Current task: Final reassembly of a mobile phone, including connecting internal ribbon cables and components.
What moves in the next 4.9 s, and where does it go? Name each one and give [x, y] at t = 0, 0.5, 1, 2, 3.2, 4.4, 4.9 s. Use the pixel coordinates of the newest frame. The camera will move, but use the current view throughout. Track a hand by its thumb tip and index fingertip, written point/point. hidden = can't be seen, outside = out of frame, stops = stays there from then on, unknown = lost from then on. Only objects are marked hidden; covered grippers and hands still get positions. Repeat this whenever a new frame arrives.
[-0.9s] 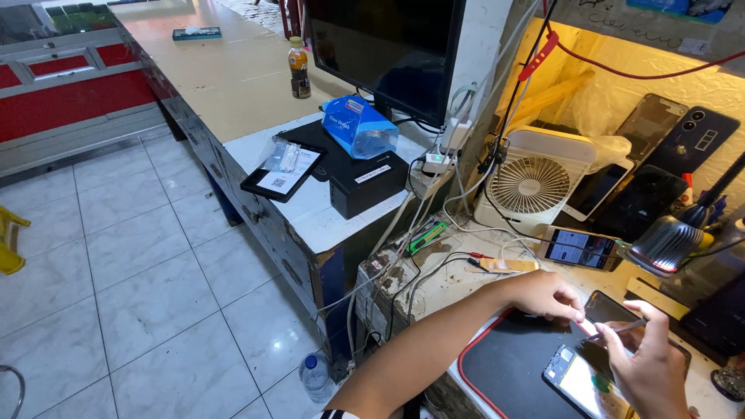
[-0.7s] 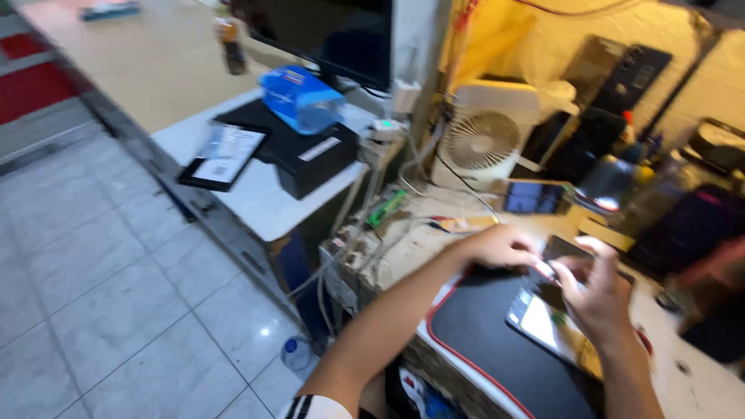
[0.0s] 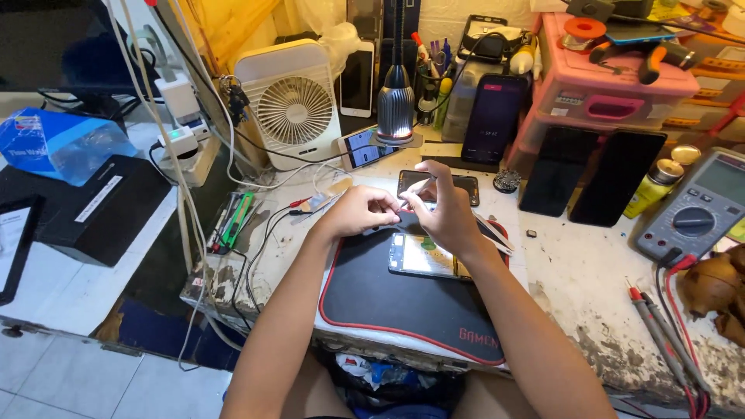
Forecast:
slim silver precision screwdriver: [417, 193] [420, 191] [426, 184] [413, 205] [407, 208] [408, 204] [411, 203]
left hand: [393, 221]/[399, 214] [396, 212]/[403, 209] [393, 199]/[397, 201] [378, 195]/[382, 195] [378, 197]/[380, 198] [389, 220]/[390, 203] [397, 237]/[396, 203]
right hand: [407, 199]/[416, 167] [408, 198]/[417, 166] [414, 190]/[435, 162] [405, 218]/[400, 188] [397, 220]/[392, 190] [404, 216]/[396, 189] [405, 215]/[398, 186]

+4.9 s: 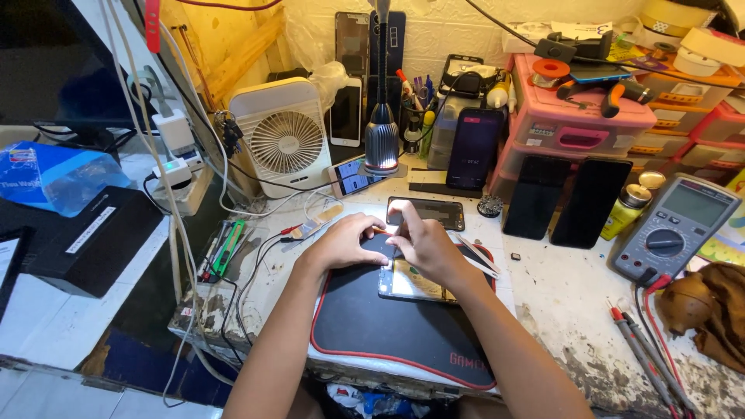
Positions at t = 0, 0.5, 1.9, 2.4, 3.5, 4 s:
slim silver precision screwdriver: [399, 229] [409, 219] [419, 205] stops
left hand: [387, 263]/[385, 229] [381, 245]/[381, 234] [380, 217]/[384, 218] [377, 208]/[380, 212] [379, 214]/[382, 210] [378, 218]/[382, 216]
right hand: [394, 241]/[387, 214] [402, 234]/[397, 205] [408, 209]/[433, 187] [410, 207]/[437, 195] stops

